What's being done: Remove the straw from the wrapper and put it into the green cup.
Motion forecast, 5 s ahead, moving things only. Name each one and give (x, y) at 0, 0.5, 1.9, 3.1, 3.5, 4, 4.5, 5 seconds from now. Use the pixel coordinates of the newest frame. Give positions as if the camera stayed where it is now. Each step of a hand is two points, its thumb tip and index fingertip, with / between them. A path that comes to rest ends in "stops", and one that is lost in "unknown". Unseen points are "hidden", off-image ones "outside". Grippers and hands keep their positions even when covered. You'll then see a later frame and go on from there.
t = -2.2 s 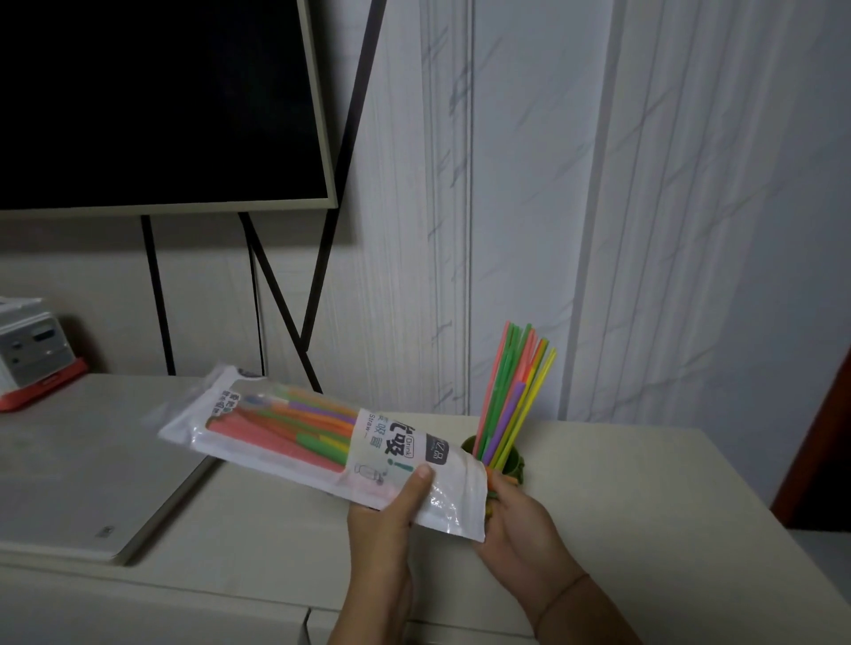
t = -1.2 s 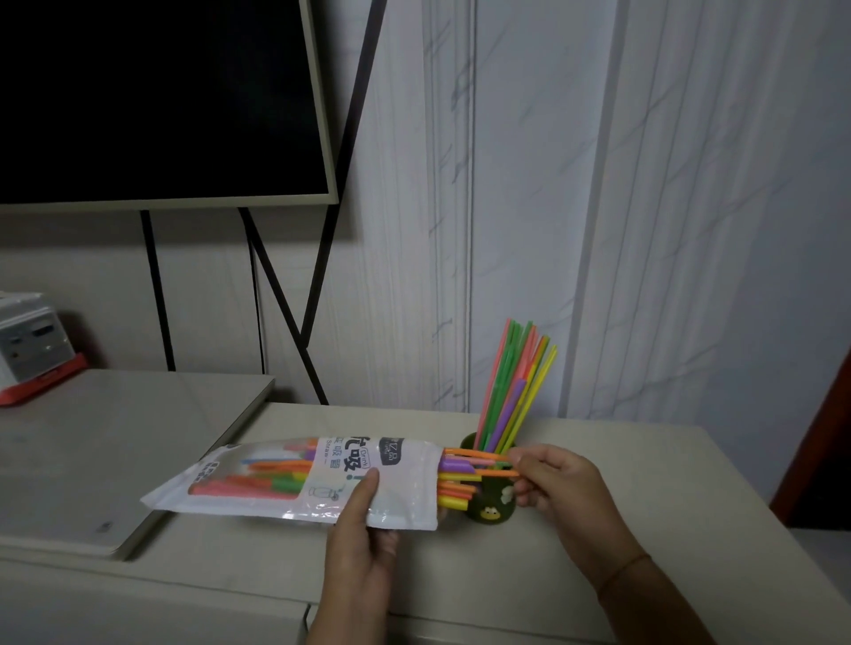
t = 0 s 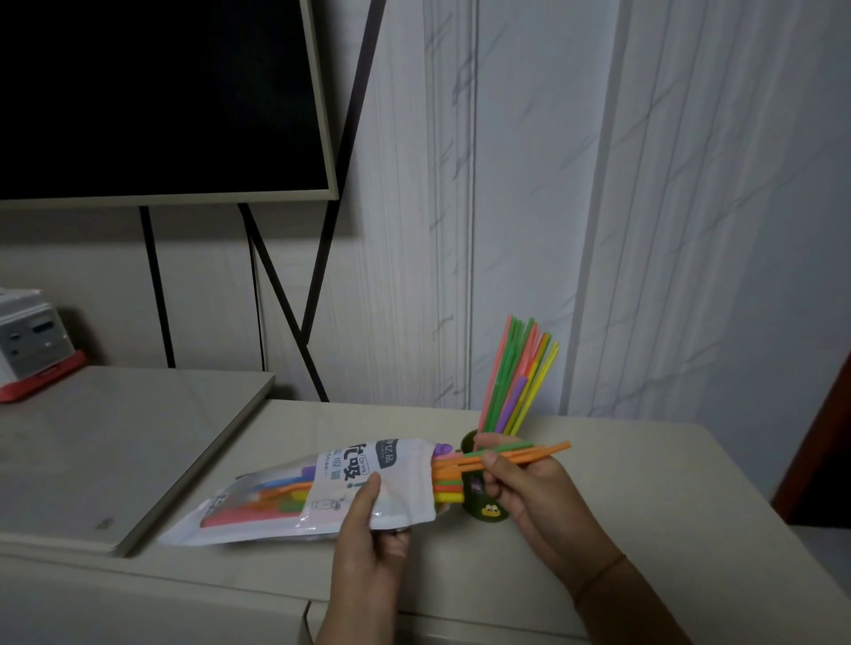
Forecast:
white plastic straw bag: (312, 495) (310, 495) (302, 492) (311, 487) (290, 497) (273, 501) (283, 499) (270, 506)
bunch of orange and green straws: (499, 459) (512, 452) (547, 414) (556, 414) stops
bunch of yellow, red and green straws: hidden hidden hidden (460, 490) (466, 477) (492, 472) (514, 468) (576, 440)
left hand: (382, 472)/(363, 458) (379, 475)/(355, 462) (371, 471)/(349, 460) (390, 471)/(370, 455) (365, 473)/(343, 462) (352, 470)/(330, 464) (359, 475)/(338, 467) (346, 477)/(325, 467)
right hand: (484, 454)/(472, 443) (486, 442)/(471, 439) (516, 435)/(511, 445) (459, 490)/(459, 484) (509, 461)/(504, 459) (520, 453)/(512, 456) (506, 454)/(494, 456) (571, 427)/(564, 427)

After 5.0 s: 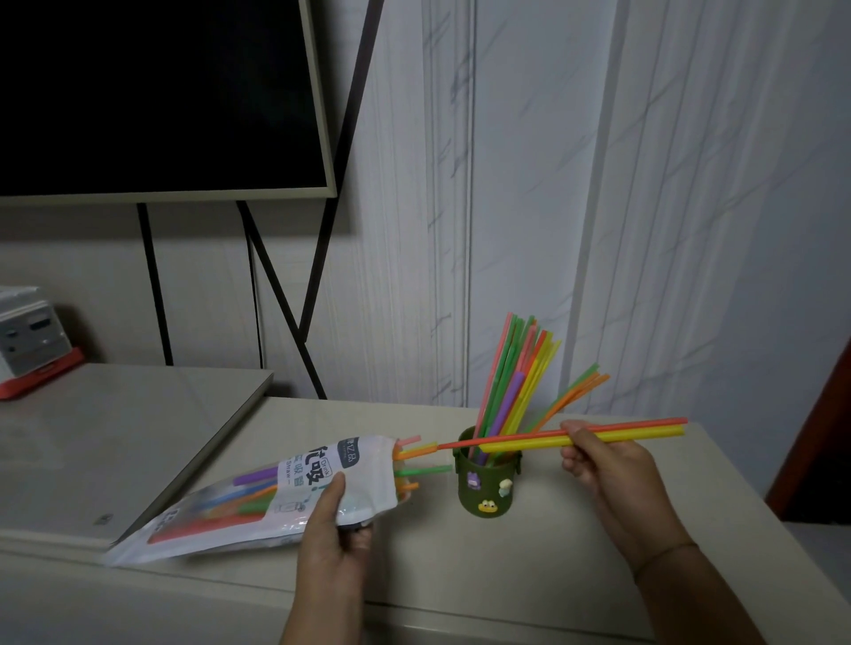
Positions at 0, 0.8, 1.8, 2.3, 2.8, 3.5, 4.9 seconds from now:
white plastic straw bag: (269, 501) (286, 494) (296, 490) (299, 494) (293, 496) (283, 496) (303, 491)
bunch of yellow, red and green straws: (572, 435) (547, 414) (558, 420) (558, 420) (558, 420) (558, 420) hidden
bunch of orange, green, pink and yellow straws: hidden hidden (452, 474) (489, 469) (515, 460) (595, 429) (549, 410)
left hand: (344, 473)/(323, 463) (361, 470)/(339, 464) (375, 471)/(351, 463) (377, 473)/(354, 460) (371, 475)/(350, 464) (361, 474)/(340, 463) (377, 473)/(354, 466)
right hand: (567, 423)/(560, 423) (513, 438)/(513, 442) (468, 462)/(462, 461) (467, 470)/(457, 458) (485, 452)/(475, 453) (554, 421)/(551, 419) (504, 454)/(526, 450)

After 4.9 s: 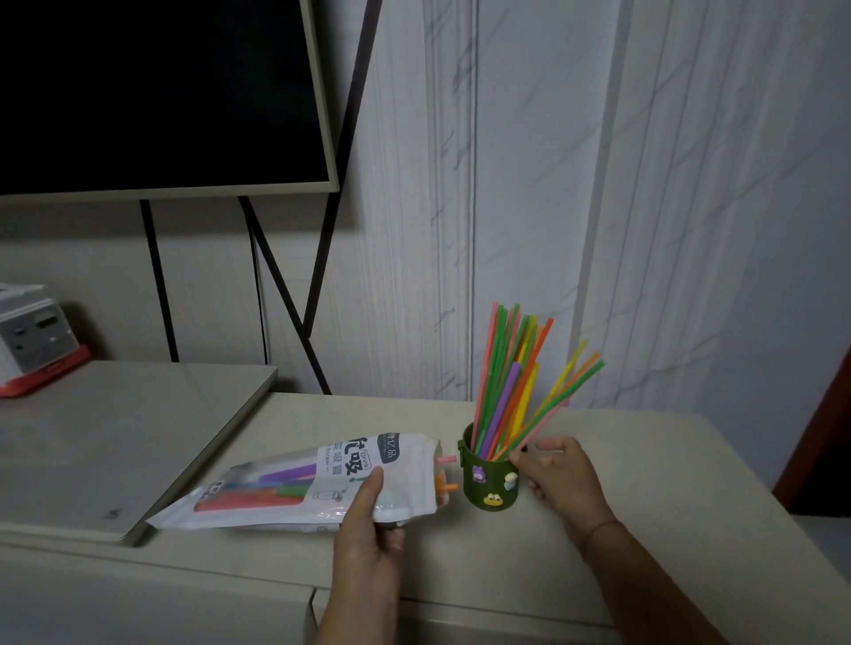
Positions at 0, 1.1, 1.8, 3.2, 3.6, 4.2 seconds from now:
white plastic straw bag: (308, 485) (321, 439) (324, 484) (305, 498) (293, 501) (297, 503)
bunch of orange, pink and blue straws: hidden (495, 495) (474, 474) (497, 454) (514, 452) (533, 447)
left hand: (382, 467)/(359, 460) (423, 459)/(392, 430) (399, 468)/(385, 448) (378, 472)/(358, 460) (369, 474)/(345, 461) (375, 477)/(353, 467)
right hand: (509, 448)/(531, 444) (475, 454)/(455, 454) (468, 474)/(462, 455) (481, 468)/(471, 436) (503, 437)/(489, 438) (503, 436)/(493, 443)

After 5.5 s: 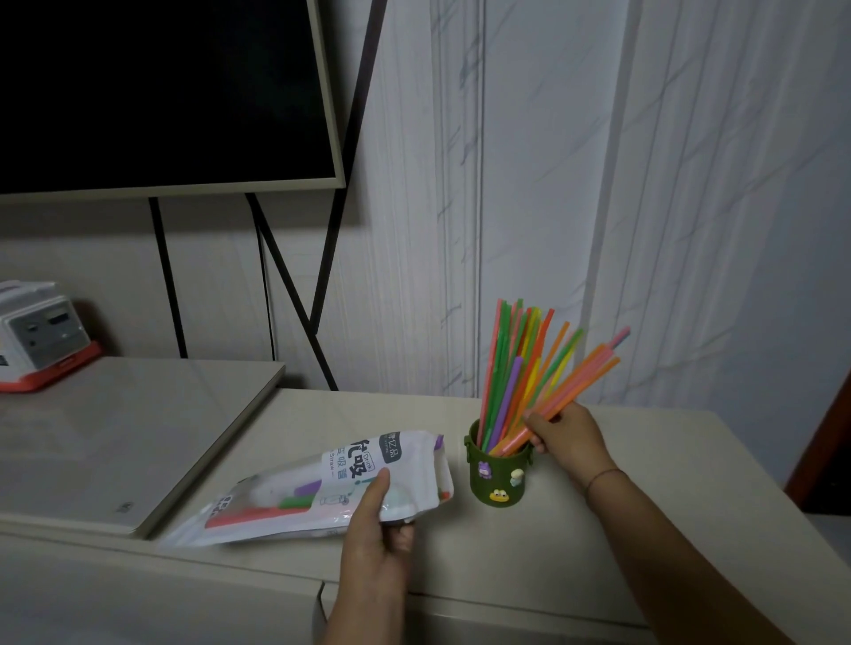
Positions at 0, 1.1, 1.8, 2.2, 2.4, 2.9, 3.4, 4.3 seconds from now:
white plastic straw bag: (314, 492) (322, 464) (324, 442) (335, 435) (333, 434) (308, 475) (316, 491) (323, 496)
bunch of mostly green straws: hidden hidden hidden hidden hidden (467, 494) (491, 477) (512, 455)
left hand: (390, 470)/(369, 460) (420, 464)/(405, 446) (431, 462)/(401, 429) (441, 471)/(416, 435) (442, 468)/(413, 436) (399, 470)/(383, 448) (397, 473)/(379, 454) (395, 469)/(379, 454)
right hand: (526, 408)/(526, 415) (511, 458)/(478, 465) (484, 450)/(457, 445) (483, 452)/(451, 451) (482, 462)/(456, 459) (468, 482)/(465, 472) (481, 469)/(475, 457) (473, 452)/(469, 444)

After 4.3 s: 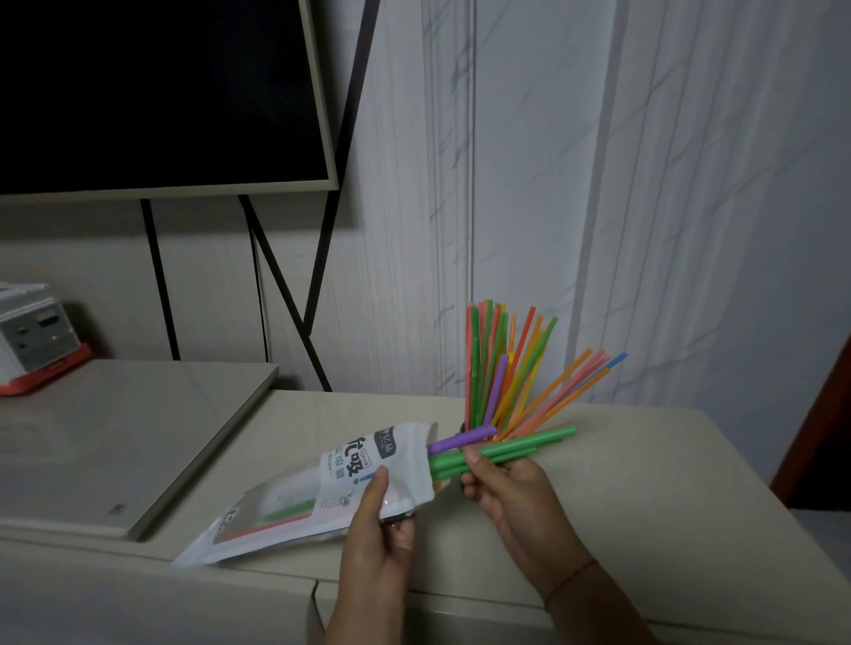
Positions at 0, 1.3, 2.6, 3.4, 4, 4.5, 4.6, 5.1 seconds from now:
white plastic straw bag: (316, 495) (287, 510) (301, 485) (316, 446) (297, 467) (302, 504) (310, 500) (310, 502)
bunch of mostly green straws: (503, 452) (607, 391) (555, 407) stops
bunch of purple, orange and green straws: hidden hidden (477, 494) (482, 520) (480, 494) (478, 473) (489, 473) (500, 457)
left hand: (388, 468)/(372, 453) (363, 474)/(349, 463) (392, 475)/(371, 458) (423, 477)/(396, 447) (396, 479)/(376, 452) (380, 489)/(362, 471) (391, 486)/(373, 468) (387, 489)/(368, 473)
right hand: (464, 450)/(461, 442) (575, 387)/(574, 390) (510, 469)/(487, 477) (461, 477)/(440, 475) (452, 496)/(445, 490) (482, 461)/(474, 457) (468, 471)/(459, 461) (483, 453)/(475, 453)

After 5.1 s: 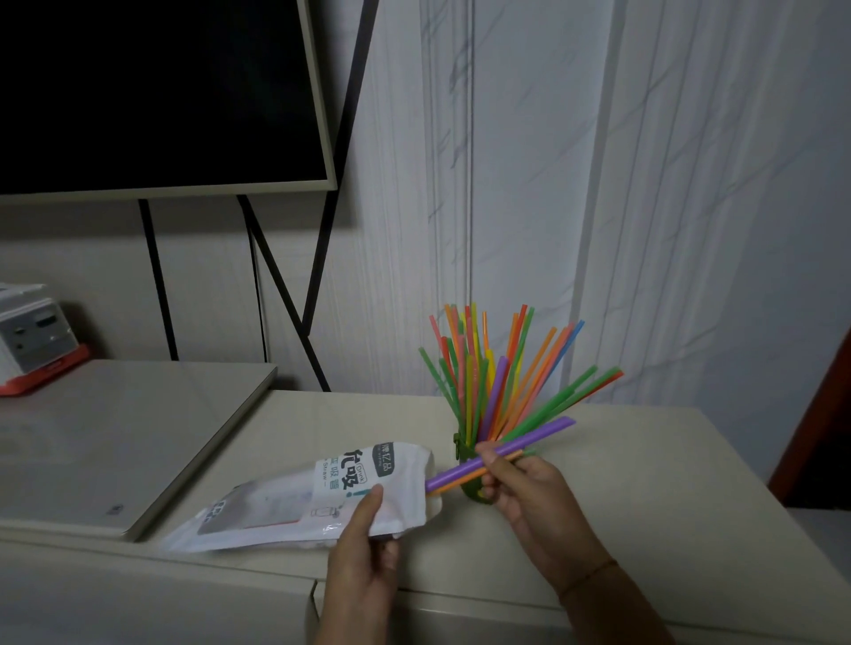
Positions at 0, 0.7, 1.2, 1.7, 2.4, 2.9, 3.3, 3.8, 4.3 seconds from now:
white plastic straw bag: (308, 501) (320, 495) (322, 494) (306, 509) (316, 501) (312, 490) (328, 467) (322, 470) (297, 489)
bunch of purple, orange and green straws: (499, 456) (522, 454) (536, 454) (601, 404) (539, 402) stops
bunch of pink and orange straws: hidden hidden (290, 515) (268, 534) (280, 523) (275, 508) (302, 477) (323, 487) (462, 515)
left hand: (386, 488)/(367, 473) (400, 481)/(381, 464) (403, 484)/(384, 468) (378, 488)/(360, 474) (388, 483)/(367, 468) (396, 481)/(373, 460) (431, 508)/(404, 479) (409, 504)/(390, 478) (380, 493)/(367, 471)
right hand: (482, 452)/(474, 452) (470, 454)/(463, 450) (471, 456)/(462, 455) (555, 400)/(550, 407) (522, 408)/(524, 427) (523, 431)/(531, 440) (448, 485)/(421, 480) (448, 505)/(431, 515) (475, 512)/(466, 507)

